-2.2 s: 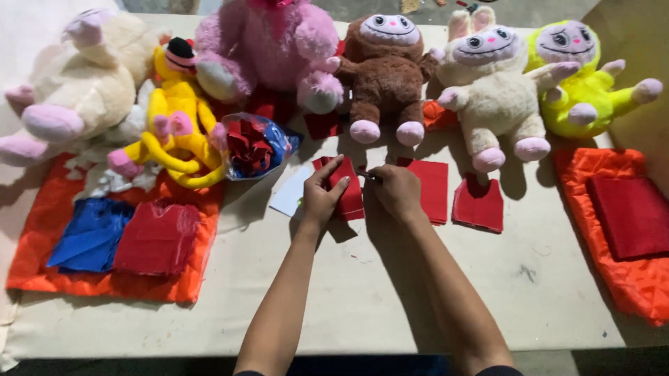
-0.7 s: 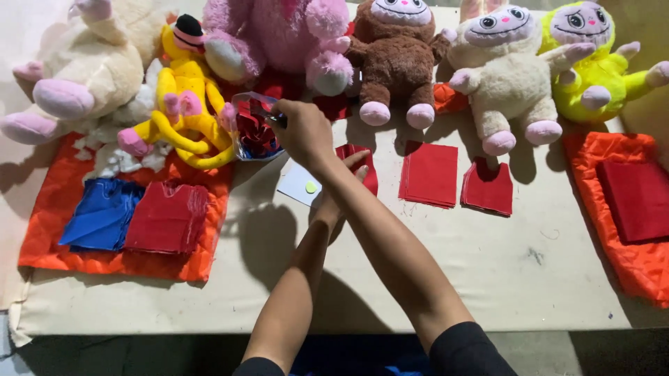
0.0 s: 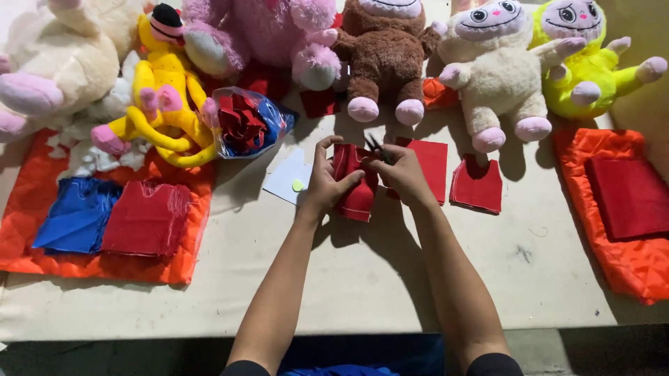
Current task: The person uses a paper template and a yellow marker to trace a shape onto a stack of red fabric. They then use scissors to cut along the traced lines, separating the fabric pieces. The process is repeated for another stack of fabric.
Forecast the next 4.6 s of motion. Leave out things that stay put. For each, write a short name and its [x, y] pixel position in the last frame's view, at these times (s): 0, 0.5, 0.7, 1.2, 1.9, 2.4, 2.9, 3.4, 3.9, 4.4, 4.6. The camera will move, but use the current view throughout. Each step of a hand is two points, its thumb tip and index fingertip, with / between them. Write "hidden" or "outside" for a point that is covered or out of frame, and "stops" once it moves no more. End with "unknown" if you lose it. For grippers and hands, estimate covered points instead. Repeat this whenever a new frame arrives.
red fabric piece with traced outline: [355, 182] [364, 153] [376, 147] [334, 137] [349, 146] [345, 140] [348, 140] [350, 143] [338, 138] [338, 140] [344, 140]
small black scissors: [376, 149] [412, 152] [413, 158] [374, 155] [362, 165] stops
left hand: [364, 173]/[339, 136] [315, 150]/[318, 135] [361, 171]/[334, 129] [341, 152]/[320, 128] [353, 161]/[336, 134] [352, 162]/[331, 132] [355, 162]/[333, 133] [356, 159]/[345, 136] [353, 157]/[332, 127] stops
right hand: [366, 157]/[371, 160] [389, 151]/[398, 163] [391, 152]/[400, 167] [382, 149]/[361, 159] [362, 158]/[359, 179] stops

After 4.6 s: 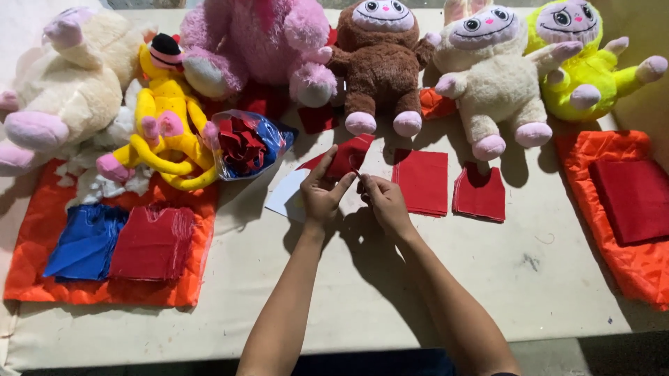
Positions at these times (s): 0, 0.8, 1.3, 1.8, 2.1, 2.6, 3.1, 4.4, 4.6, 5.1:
small black scissors: [360, 176] [363, 180] [363, 180] [363, 178] [361, 177] [362, 177] [364, 174] [377, 170] [373, 169] [368, 177]
left hand: [355, 177]/[331, 146] [360, 181]/[340, 149] [360, 180]/[340, 149] [353, 173]/[336, 149] [355, 174]/[333, 148] [357, 177]/[335, 149] [363, 177]/[342, 153] [338, 165]/[338, 148] [345, 169]/[339, 151] [352, 172]/[343, 150]

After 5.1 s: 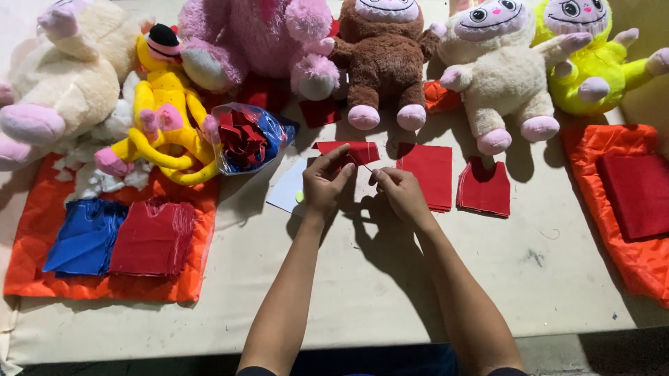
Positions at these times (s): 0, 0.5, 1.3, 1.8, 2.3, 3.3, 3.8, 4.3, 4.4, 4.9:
red fabric piece with traced outline: [349, 153] [352, 154] [359, 157] [360, 157] [348, 156] [360, 164] [341, 150] stops
small black scissors: [371, 171] [371, 171] [375, 171] [375, 172] [392, 155] [391, 162] [380, 161] [368, 174] stops
left hand: [355, 166]/[346, 144] [360, 168]/[351, 145] [369, 174]/[360, 149] [368, 181]/[363, 153] [354, 172]/[345, 144] [347, 145]/[337, 123] [331, 156]/[332, 136] [348, 156]/[331, 138] [349, 156]/[328, 136] [360, 162]/[332, 136]
right hand: [374, 170]/[368, 182] [373, 170]/[369, 183] [375, 171]/[372, 185] [372, 174]/[370, 188] [394, 166]/[387, 157] [387, 165]/[379, 171] [387, 159]/[366, 162] [371, 169]/[356, 175] stops

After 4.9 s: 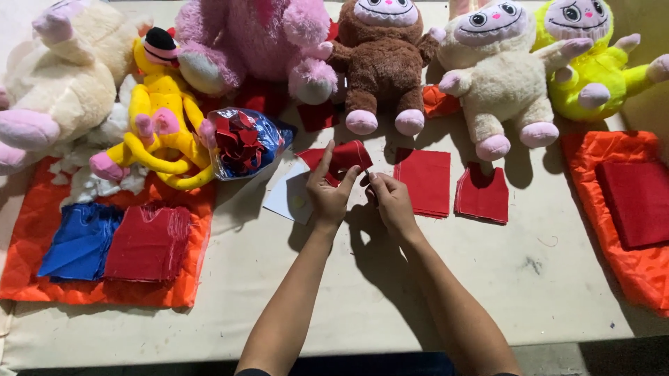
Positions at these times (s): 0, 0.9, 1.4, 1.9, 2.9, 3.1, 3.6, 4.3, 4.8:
red fabric piece with traced outline: [337, 160] [338, 156] [340, 153] [343, 153] [350, 156] [351, 154] [354, 154] [344, 148] [365, 169]
small black scissors: [369, 178] [372, 178] [375, 178] [376, 178] [381, 174] [381, 172] [385, 168] [407, 160] [396, 164]
left hand: [359, 169]/[330, 142] [363, 171]/[328, 141] [366, 172]/[330, 141] [367, 173]/[330, 142] [375, 177]/[337, 144] [377, 178]/[340, 145] [381, 180]/[344, 144] [362, 175]/[333, 138] [343, 163]/[359, 152]
right hand: [371, 174]/[359, 183] [374, 173]/[364, 182] [377, 170]/[369, 176] [376, 170]/[369, 176] [383, 167]/[374, 177] [383, 168]/[375, 177] [386, 166]/[378, 171] [400, 159]/[394, 155] [374, 169]/[384, 177]

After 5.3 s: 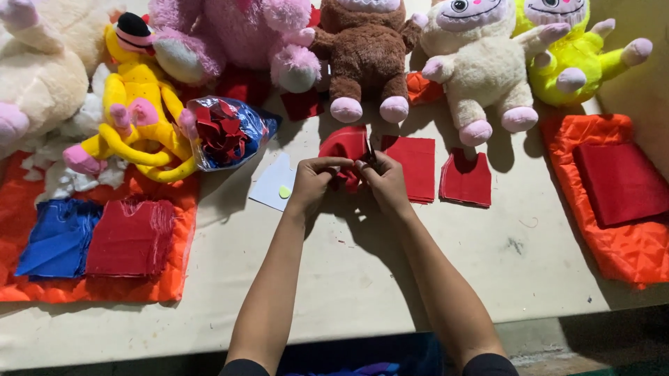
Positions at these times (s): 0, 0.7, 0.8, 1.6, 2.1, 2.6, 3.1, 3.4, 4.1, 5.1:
red fabric piece with traced outline: [346, 155] [319, 144] [314, 139] [326, 143] [331, 143] [331, 147] [336, 148] [341, 151] [345, 148] [347, 150]
small black scissors: [370, 153] [370, 154] [366, 160] [359, 165] [362, 164] [362, 165] [367, 163] [370, 164] [373, 159] [375, 158]
left hand: [339, 172]/[350, 157] [334, 156]/[326, 138] [333, 155]/[320, 136] [351, 162]/[328, 132] [354, 163]/[330, 132] [356, 163]/[330, 133] [359, 165]/[329, 132] [362, 168]/[332, 132] [365, 171]/[339, 130] [365, 178]/[345, 132]
right hand: [355, 162]/[358, 168] [376, 158]/[358, 157] [375, 159]/[352, 163] [365, 160]/[354, 176] [367, 158]/[358, 176] [367, 159]/[356, 173] [370, 158]/[359, 175] [373, 157]/[362, 170] [375, 153]/[366, 171] [379, 152]/[372, 171]

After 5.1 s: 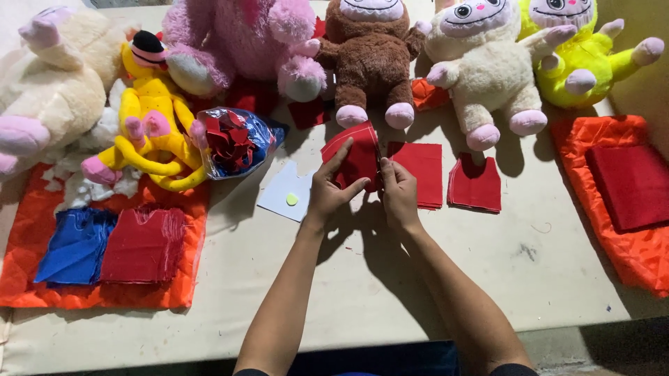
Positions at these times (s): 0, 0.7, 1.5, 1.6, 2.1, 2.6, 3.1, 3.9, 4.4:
red fabric piece with traced outline: [352, 156] [357, 162] [360, 166] [363, 168] [365, 173] [355, 171] [352, 191] [347, 161] [326, 156]
small black scissors: [380, 163] [385, 163] [389, 159] [390, 157] [394, 158] [391, 160] [393, 161] [392, 165] [356, 181]
left hand: [371, 183]/[350, 138] [374, 190]/[357, 143] [376, 198]/[366, 147] [375, 198]/[367, 147] [379, 203]/[372, 151] [367, 200]/[358, 147] [349, 215]/[355, 167] [357, 169]/[350, 146] [338, 162]/[321, 140]
right hand: [385, 157]/[378, 176] [387, 156]/[382, 177] [391, 154]/[385, 177] [393, 154]/[385, 176] [396, 154]/[387, 176] [398, 153]/[385, 171] [382, 168]/[383, 164] [379, 164]/[380, 163] [362, 178]/[349, 187]

